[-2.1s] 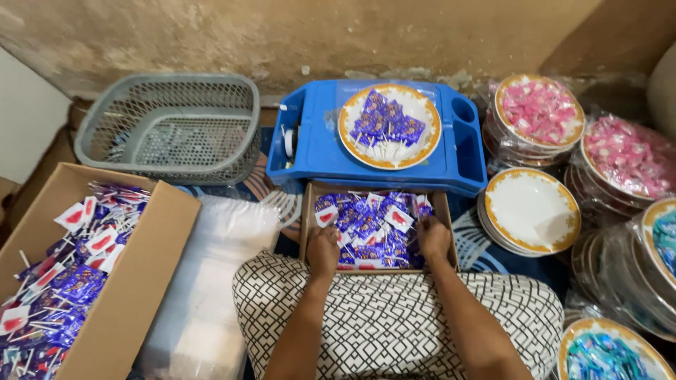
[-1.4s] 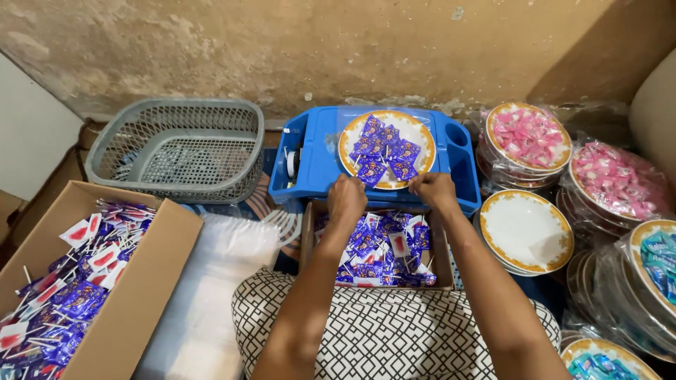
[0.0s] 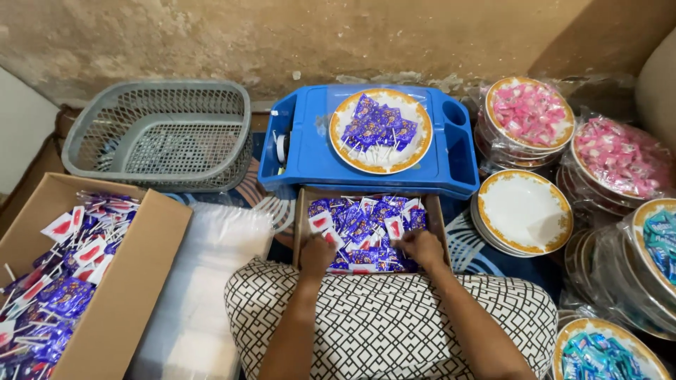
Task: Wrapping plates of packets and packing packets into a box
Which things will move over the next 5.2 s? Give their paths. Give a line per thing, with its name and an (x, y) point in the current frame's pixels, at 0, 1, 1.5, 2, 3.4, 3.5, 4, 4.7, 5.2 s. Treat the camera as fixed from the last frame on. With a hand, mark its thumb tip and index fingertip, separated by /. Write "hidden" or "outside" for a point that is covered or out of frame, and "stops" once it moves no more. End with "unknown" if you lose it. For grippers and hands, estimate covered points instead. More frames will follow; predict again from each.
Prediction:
purple wrapped lollipop: hidden (340, 213) (361, 165) (381, 141) (373, 130) (373, 130) (385, 138) (374, 131) (374, 131)
purple wrapped lollipop: hidden (396, 213) (403, 146) (412, 128) (404, 130) stops
left hand: (333, 235)/(325, 246) (333, 231)/(332, 233) (351, 185)/(351, 188) (376, 160)/(374, 163) (367, 148)/(364, 151) (368, 144)/(364, 147) (380, 151)/(377, 155) (331, 187)/(329, 183) (344, 250)/(342, 236)
right hand: (392, 244)/(401, 241) (408, 237)/(405, 232) (406, 163)/(409, 168) (416, 145)/(416, 145) (409, 145)/(410, 145) (406, 139)/(407, 138) (416, 129)/(415, 124) (423, 188)/(418, 190) (401, 256)/(405, 243)

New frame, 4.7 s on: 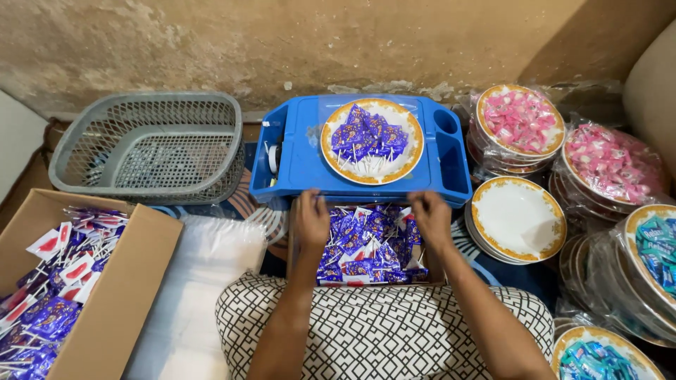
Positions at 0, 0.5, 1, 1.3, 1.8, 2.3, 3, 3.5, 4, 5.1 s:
purple wrapped lollipop: hidden hidden hidden hidden hidden hidden hidden hidden (357, 164) (352, 142)
purple wrapped lollipop: hidden hidden hidden hidden hidden hidden hidden hidden (390, 163) (391, 141)
left hand: (321, 199)/(319, 195) (337, 261)/(334, 247) (336, 250)/(333, 232) (333, 240)/(333, 240) (325, 244)/(336, 237) (327, 251)/(324, 238) (331, 245)/(328, 247) (330, 245)/(329, 247) (351, 180)/(347, 182) (354, 158)/(351, 160)
right hand: (412, 199)/(407, 201) (394, 266)/(398, 253) (407, 247)/(409, 226) (406, 238)/(410, 236) (408, 234)/(407, 236) (413, 247)/(406, 232) (409, 242)/(408, 235) (412, 247)/(411, 248) (403, 178)/(408, 177) (399, 153)/(402, 151)

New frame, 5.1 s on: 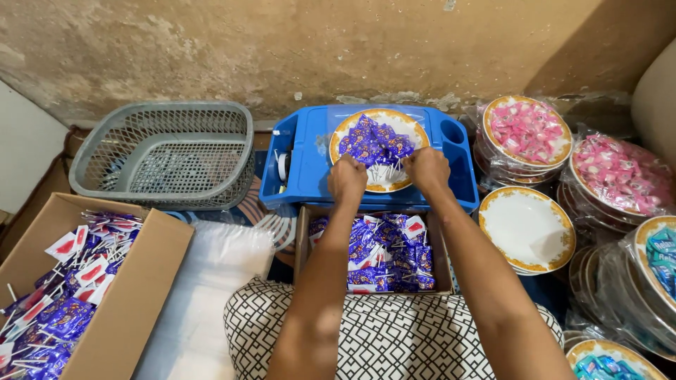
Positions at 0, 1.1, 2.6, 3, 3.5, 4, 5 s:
purple wrapped lollipop: hidden hidden (351, 239) (357, 193) (377, 164) (389, 155) (383, 148)
purple wrapped lollipop: hidden hidden (401, 233) (421, 168) (420, 147) (415, 143) (408, 140)
left hand: (361, 167)/(358, 169) (340, 269)/(341, 264) (341, 250)/(340, 249) (349, 214)/(347, 215) (369, 185)/(367, 184) (386, 172)/(382, 170) (332, 226)/(327, 223)
right hand: (405, 163)/(409, 160) (407, 264)/(407, 260) (423, 251)/(420, 249) (432, 186)/(433, 184) (432, 160)/(431, 160) (429, 155)/(430, 156) (418, 227)/(419, 225)

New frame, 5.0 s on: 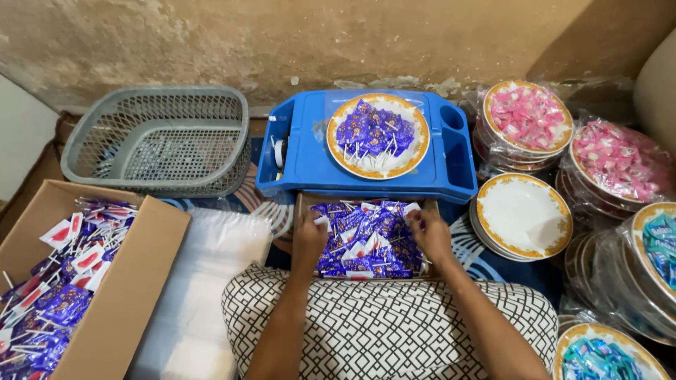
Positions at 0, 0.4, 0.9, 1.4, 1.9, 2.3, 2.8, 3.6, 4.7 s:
purple wrapped lollipop: hidden hidden hidden hidden hidden hidden (335, 172) (383, 143) (375, 139)
purple wrapped lollipop: hidden hidden hidden hidden hidden hidden (402, 195) (415, 128) (408, 128)
left hand: (325, 221)/(320, 217) (338, 257)/(331, 244) (334, 239)/(334, 236) (347, 252)/(338, 245) (346, 236)/(330, 238) (330, 243)/(323, 236) (341, 198)/(334, 187) (386, 161)/(389, 156) (347, 255)/(338, 244)
right hand: (410, 222)/(412, 219) (405, 255)/(407, 246) (411, 236)/(412, 241) (408, 249)/(407, 247) (406, 249)/(407, 245) (406, 242)/(407, 240) (416, 218)/(415, 215) (426, 141)/(427, 141) (400, 257)/(402, 247)

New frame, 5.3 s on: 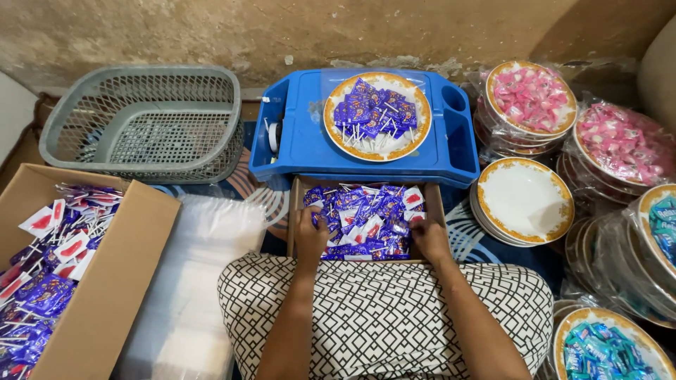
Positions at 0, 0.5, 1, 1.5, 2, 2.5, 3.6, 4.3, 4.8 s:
purple wrapped lollipop: hidden hidden (330, 200) (369, 138) (379, 134) (371, 126) hidden hidden hidden
purple wrapped lollipop: hidden hidden (390, 214) (401, 133) (404, 112) (402, 115) hidden hidden hidden
left hand: (323, 222)/(321, 212) (325, 217)/(320, 213) (325, 221)/(325, 223) (361, 161)/(362, 161) (371, 154)/(374, 156) (352, 141)/(350, 137) (334, 232)/(332, 214) (334, 231)/(328, 224) (346, 232)/(345, 219)
right hand: (411, 229)/(410, 224) (404, 241)/(408, 239) (396, 235)/(395, 231) (409, 148)/(413, 149) (411, 124)/(413, 124) (405, 141)/(410, 128) (407, 218)/(405, 210) (403, 221)/(403, 219) (405, 219)/(405, 218)

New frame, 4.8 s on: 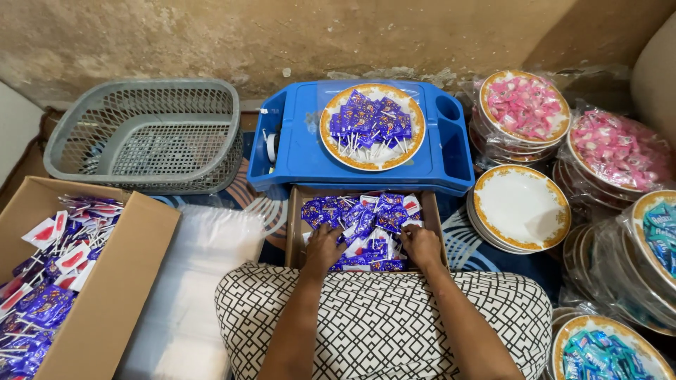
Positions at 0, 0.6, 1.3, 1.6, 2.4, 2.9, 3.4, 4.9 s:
purple wrapped lollipop: hidden hidden hidden (328, 218) (333, 194) (367, 152) (380, 140) (369, 134)
purple wrapped lollipop: (392, 218) (395, 218) (396, 216) (395, 216) (394, 203) (400, 144) (400, 123) (398, 126)
left hand: (343, 245)/(343, 232) (342, 235)/(344, 237) (320, 217)/(329, 216) (332, 230)/(318, 229) (319, 211)/(320, 214) (359, 171)/(354, 173) (374, 157)/(369, 159) (344, 206)/(345, 189)
right hand: (403, 232)/(403, 230) (405, 230)/(404, 229) (405, 228)/(405, 227) (404, 228)/(404, 227) (407, 217)/(405, 215) (413, 156)/(415, 157) (408, 132)/(410, 132) (388, 238)/(384, 232)

